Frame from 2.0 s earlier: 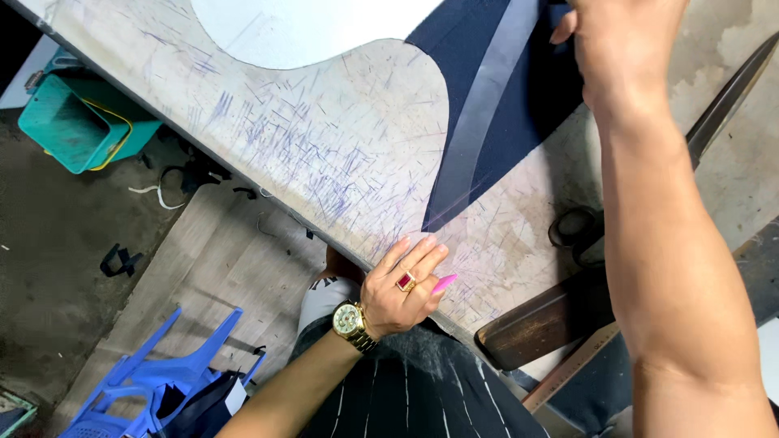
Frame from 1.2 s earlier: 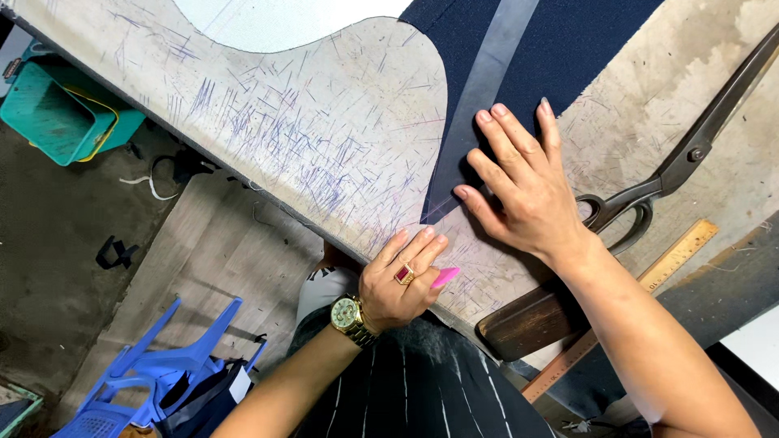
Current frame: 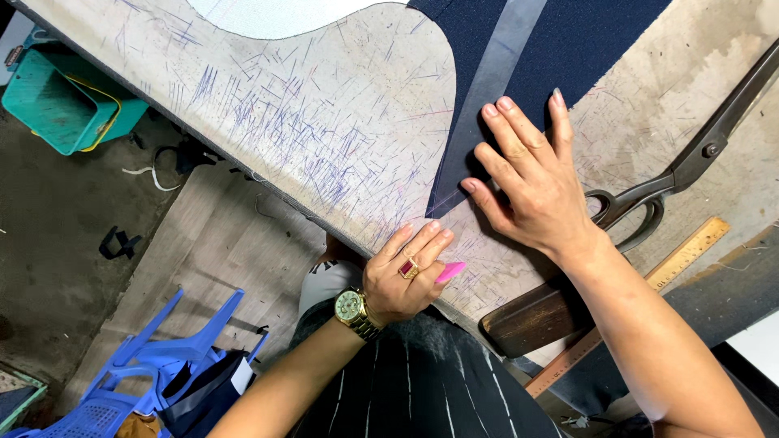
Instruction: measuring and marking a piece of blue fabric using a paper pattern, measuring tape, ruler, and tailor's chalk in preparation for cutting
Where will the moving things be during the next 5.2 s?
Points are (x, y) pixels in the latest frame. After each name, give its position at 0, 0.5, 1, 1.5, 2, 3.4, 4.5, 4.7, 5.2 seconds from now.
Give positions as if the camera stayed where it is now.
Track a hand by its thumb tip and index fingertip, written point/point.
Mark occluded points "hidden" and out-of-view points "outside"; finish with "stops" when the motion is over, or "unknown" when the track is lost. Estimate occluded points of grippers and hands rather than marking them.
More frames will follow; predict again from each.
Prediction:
left hand: (461, 268)/(443, 264) (461, 267)/(443, 264) (460, 266)/(444, 264) (460, 266)/(443, 264) (456, 271)/(442, 265) (463, 269)/(444, 268) (451, 283)/(445, 271) stops

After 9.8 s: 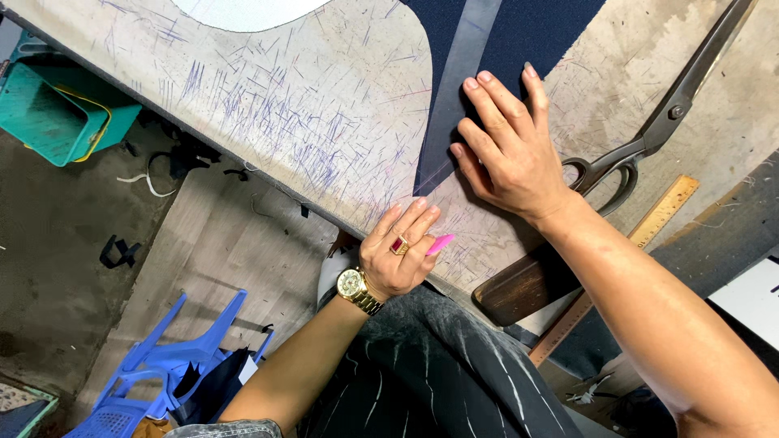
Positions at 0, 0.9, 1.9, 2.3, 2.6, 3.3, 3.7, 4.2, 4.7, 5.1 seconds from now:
clear plastic curved ruler: (477, 19) (478, 19) (478, 17) (478, 18) (478, 19) (478, 21) (478, 19) outside outside outside
right hand: (453, 139)/(464, 127) (454, 141)/(462, 129) (454, 141)/(462, 129) (455, 140)/(463, 128) (455, 140)/(461, 126) (455, 139)/(461, 125) (448, 146)/(458, 127) (507, 61)/(522, 24) outside outside

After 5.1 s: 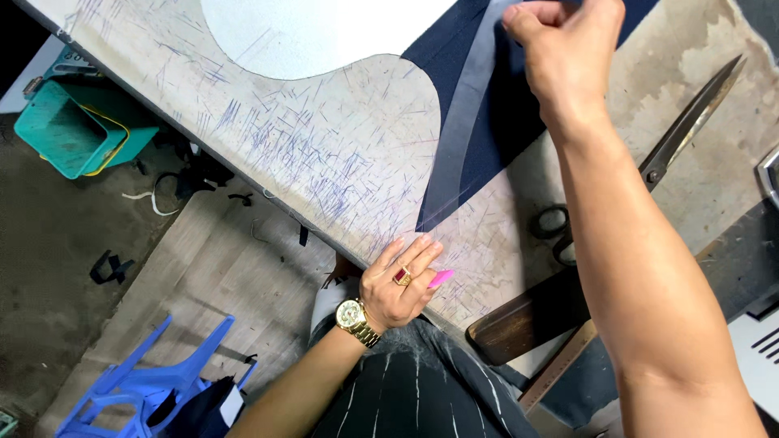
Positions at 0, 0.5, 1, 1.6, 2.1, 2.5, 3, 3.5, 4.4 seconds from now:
pink tailor's chalk: (441, 279) (438, 279) (438, 276) (438, 276) (437, 277) (438, 277) (438, 276) (439, 276) (417, 243)
left hand: (445, 277)/(435, 272) (441, 281)/(434, 271) (439, 282)/(433, 271) (440, 278)/(432, 270) (442, 278)/(432, 270) (441, 277)/(432, 271) (443, 275)/(433, 270) (440, 276)/(431, 270) (411, 244)/(416, 243)
right hand: (506, 6)/(536, 8) (513, 19)/(537, 16) (440, 180)/(450, 158) (445, 179)/(456, 160) (444, 179)/(456, 162) (444, 180)/(455, 162) (444, 179)/(454, 159) (435, 199)/(447, 159) (435, 219)/(455, 172)

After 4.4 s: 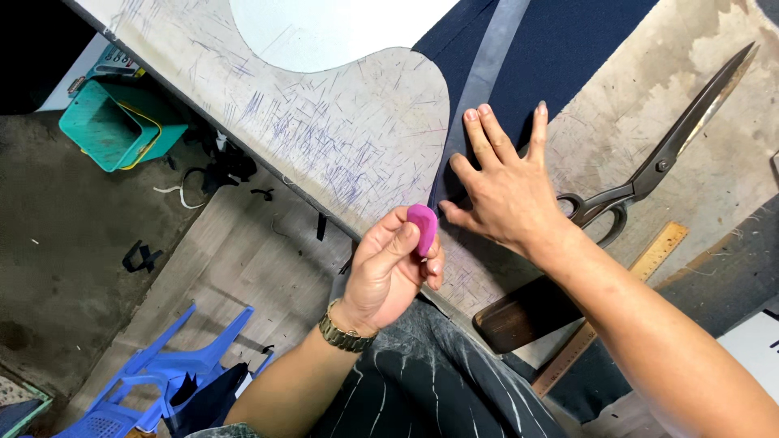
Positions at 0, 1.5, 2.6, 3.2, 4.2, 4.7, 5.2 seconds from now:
pink tailor's chalk: (422, 227) (430, 160) (429, 166) (424, 186) (421, 201) (424, 282) (518, 232)
clear plastic curved ruler: (494, 49) (494, 57) (491, 56) (488, 59) (485, 64) (511, 69) (567, 5)
left hand: (416, 228)/(421, 227) (430, 169)/(426, 139) (427, 175)/(426, 146) (425, 193)/(423, 167) (423, 210)/(420, 184) (423, 291)/(422, 263) (463, 256)/(436, 220)
right hand: (443, 209)/(462, 163) (445, 211)/(453, 159) (444, 211)/(453, 160) (444, 212)/(453, 163) (441, 212)/(454, 162) (453, 248)/(465, 211) (529, 235)/(516, 238)

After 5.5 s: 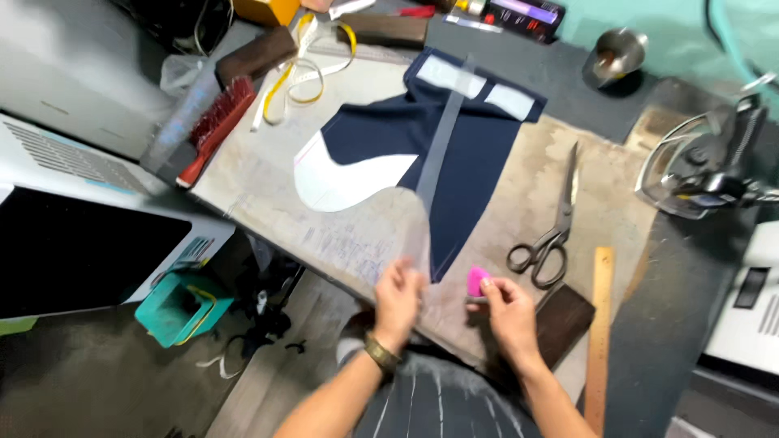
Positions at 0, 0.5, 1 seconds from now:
pink tailor's chalk: (478, 282) (483, 299) (453, 276)
clear plastic curved ruler: (436, 156) (266, 118) (217, 15)
left hand: (412, 272)/(408, 260) (238, 166)/(227, 147) (209, 136)/(205, 141)
right hand: (483, 279)/(478, 284) (485, 297)/(507, 297) (423, 251)/(428, 248)

